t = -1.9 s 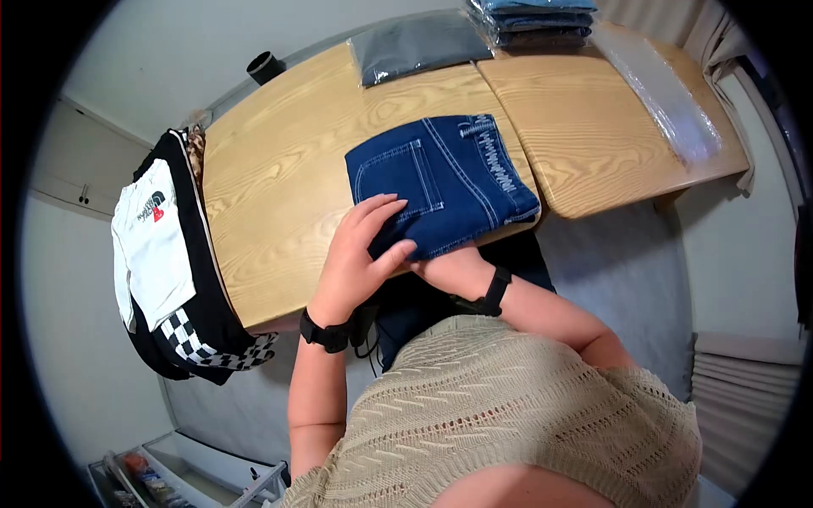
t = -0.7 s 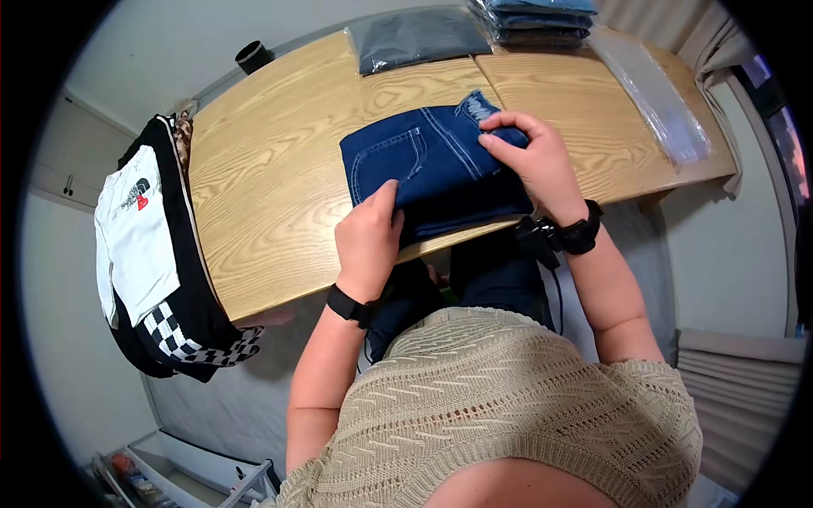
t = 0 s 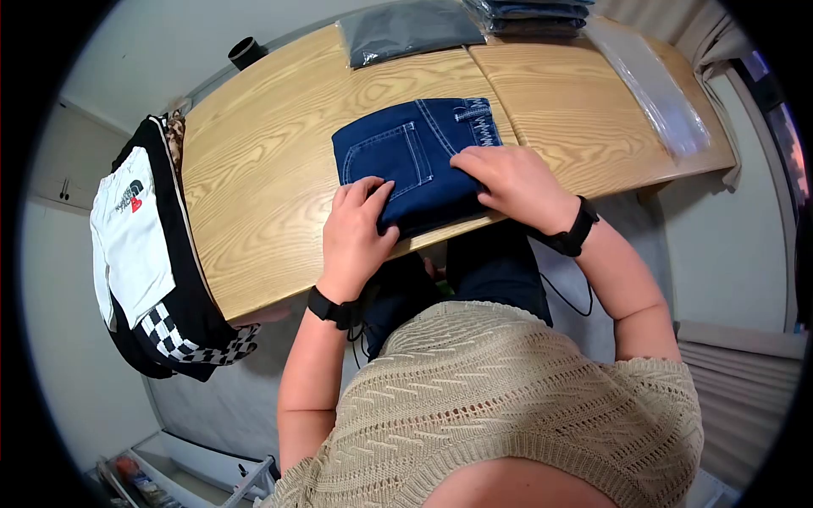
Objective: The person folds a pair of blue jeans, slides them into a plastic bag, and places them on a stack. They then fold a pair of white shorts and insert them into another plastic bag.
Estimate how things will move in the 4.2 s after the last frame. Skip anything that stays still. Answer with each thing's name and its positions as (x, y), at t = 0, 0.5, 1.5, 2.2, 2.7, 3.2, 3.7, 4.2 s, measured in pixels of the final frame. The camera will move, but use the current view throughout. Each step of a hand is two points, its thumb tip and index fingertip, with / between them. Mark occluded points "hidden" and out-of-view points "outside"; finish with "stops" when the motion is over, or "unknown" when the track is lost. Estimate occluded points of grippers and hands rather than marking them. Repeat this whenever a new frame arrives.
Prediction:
dark blue jeans: (422, 165) (416, 164) (421, 157) (433, 145) stops
clear plastic bag: (654, 85) (654, 85) (654, 85) (654, 85) (657, 80) (641, 96) (416, 130) (305, 181)
left hand: (384, 222)/(391, 181) (362, 226)/(363, 189) (398, 238)/(413, 202) (410, 227)/(425, 194) (416, 228)/(428, 193) (432, 229)/(424, 191) (297, 237)/(321, 177) (248, 250)/(241, 223)
right hand: (484, 187)/(459, 162) (482, 168)/(462, 162) (512, 186)/(477, 171) (610, 106)/(610, 98) (662, 115)/(665, 119) (645, 94)/(636, 98) (375, 245)/(376, 246) (520, 152)/(514, 143)

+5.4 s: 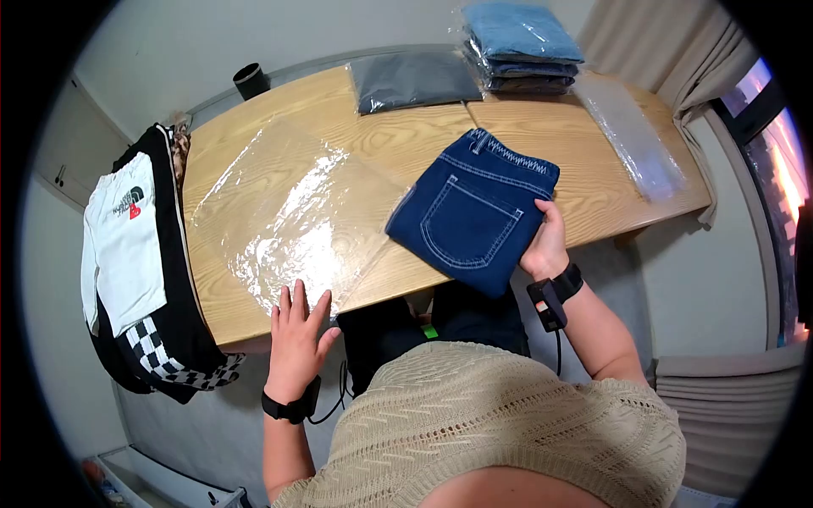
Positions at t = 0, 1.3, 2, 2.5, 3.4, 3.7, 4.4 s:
dark blue jeans: (474, 211) (392, 276) (380, 277) (372, 260) (345, 244) (343, 254) (342, 226)
clear plastic bag: (302, 218) (289, 201) (293, 186) (294, 187) (287, 191) (287, 198) (295, 194)
left hand: (333, 328)/(325, 291) (300, 282)/(288, 245) (300, 279)/(285, 250) (301, 287)/(283, 252) (289, 293)/(285, 259) (291, 295)/(288, 260) (280, 293)/(270, 283)
right hand: (535, 193)/(514, 185) (415, 232)/(397, 240) (396, 226)/(378, 240) (384, 206)/(369, 221) (365, 201)/(355, 207) (369, 234)/(352, 217) (369, 193)/(358, 188)

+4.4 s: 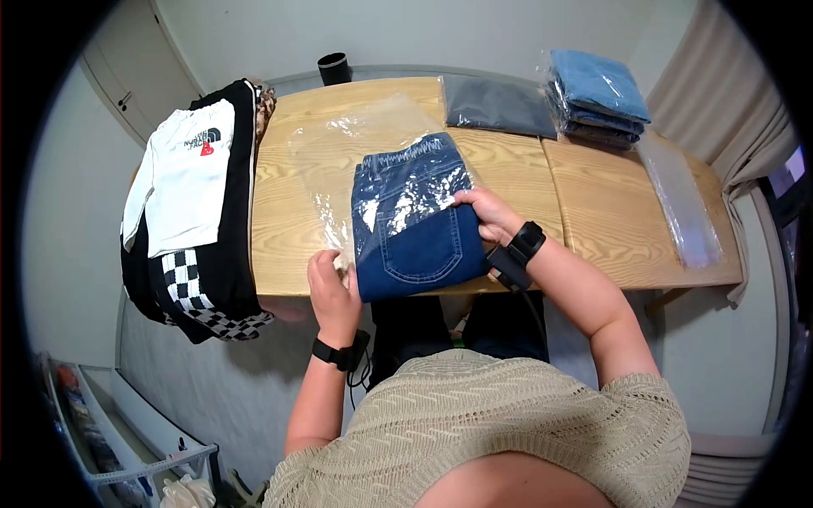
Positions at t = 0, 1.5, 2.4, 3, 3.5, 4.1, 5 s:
dark blue jeans: (414, 218) (409, 190) (390, 171) (370, 175) (376, 181) (404, 189) (444, 197)
clear plastic bag: (381, 178) (410, 193) (416, 204) (392, 214) (400, 232) (419, 242) (457, 255)
left hand: (344, 261)/(339, 248) (410, 270)/(405, 267) (423, 297)/(418, 298) (383, 316)/(381, 303) (310, 238)/(316, 245) (363, 242)/(340, 227) (380, 281)/(392, 264)
right hand: (449, 194)/(439, 188) (444, 173)/(448, 167) (414, 164)/(399, 165) (384, 187)/(379, 189) (477, 155)/(475, 169) (483, 213)/(487, 213) (530, 259)/(513, 238)

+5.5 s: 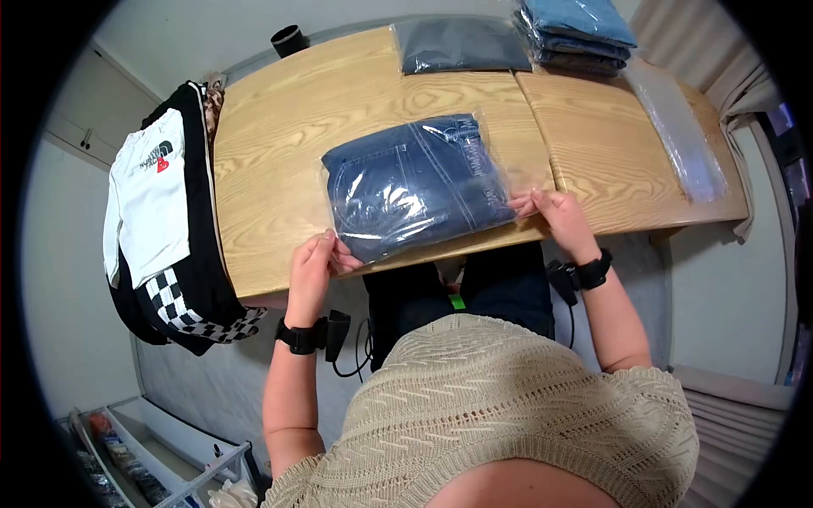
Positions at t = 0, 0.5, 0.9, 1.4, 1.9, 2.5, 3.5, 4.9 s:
dark blue jeans: (417, 185) (430, 188) (429, 186) (418, 182) (418, 182) (418, 182) (418, 182) (388, 145)
clear plastic bag: (426, 185) (438, 189) (439, 186) (426, 182) (426, 182) (426, 182) (426, 182) (388, 145)
left hand: (329, 228)/(346, 248) (346, 226)/(359, 247) (346, 226)/(358, 247) (417, 220)/(419, 178) (416, 228)/(413, 185) (400, 221)/(400, 182) (381, 228)/(382, 185) (291, 159)/(279, 134)
right hand: (532, 189)/(522, 214) (542, 188)/(532, 202) (432, 223)/(436, 186) (433, 205)/(432, 174) (445, 202)/(437, 173) (429, 212)/(429, 186) (450, 201)/(451, 172) (485, 135)/(495, 101)

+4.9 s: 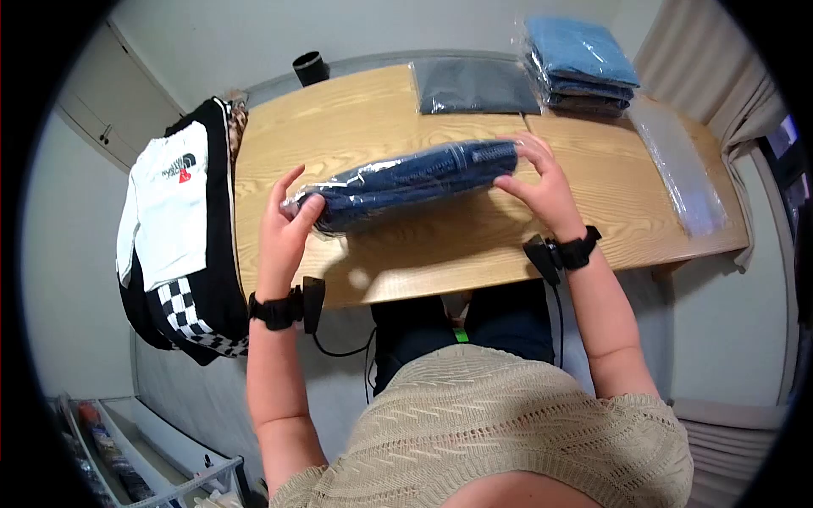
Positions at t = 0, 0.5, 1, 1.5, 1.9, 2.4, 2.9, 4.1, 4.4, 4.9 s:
dark blue jeans: (406, 184) (399, 165) (433, 230) (433, 230) (433, 229) (428, 222) (428, 222) (435, 220) (437, 212) (445, 213)
clear plastic bag: (406, 184) (399, 165) (435, 230) (435, 230) (437, 229) (433, 221) (433, 221) (436, 220) (438, 212) (445, 213)
left hand: (319, 191)/(308, 165) (341, 209)/(340, 199) (363, 236)/(359, 239) (371, 270)/(346, 238) (374, 280)/(343, 251) (428, 249)/(418, 206) unknown
right hand: (494, 179)/(504, 147) (473, 184)/(476, 162) (497, 201)/(507, 190) (496, 274)/(512, 214) (517, 268)/(532, 234) (442, 241)/(436, 206) (441, 241)/(436, 208) (494, 250)/(521, 197) (512, 234)/(527, 230) (473, 214)/(457, 213)

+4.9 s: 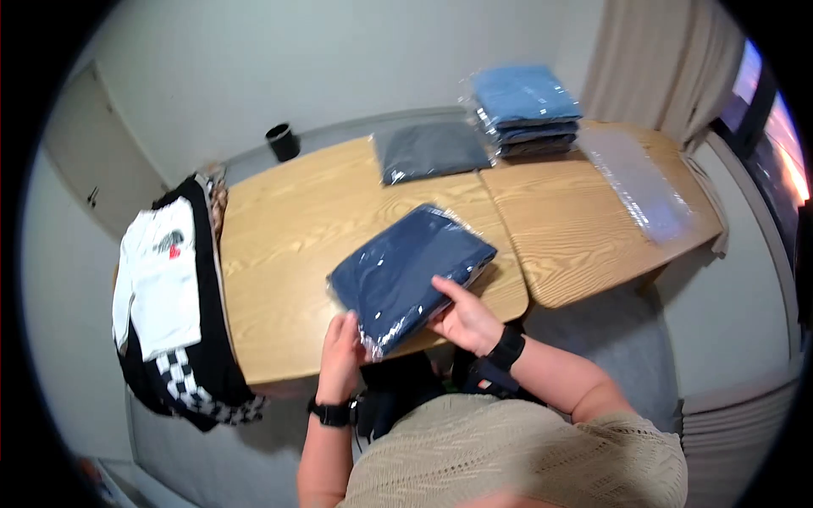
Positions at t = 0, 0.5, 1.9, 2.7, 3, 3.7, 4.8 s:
dark blue jeans: (412, 277) (491, 178) (523, 86) stops
clear plastic bag: (412, 277) (491, 178) (523, 86) stops
white shorts with logo: (158, 279) (158, 279) (158, 279) (161, 280) (158, 277) (327, 295) (291, 338)
left hand: (352, 313)/(362, 315) (352, 318)/(355, 325) (351, 322)/(353, 328) (185, 338)/(179, 337) (180, 317)/(182, 314) (400, 292)/(405, 257) (192, 359)/(193, 343)
right hand: (436, 275)/(422, 275) (536, 150)/(522, 155) (504, 140)/(508, 151) (473, 292)/(475, 305) (470, 293)/(474, 305) (518, 269)/(490, 254) (382, 363)/(360, 341)

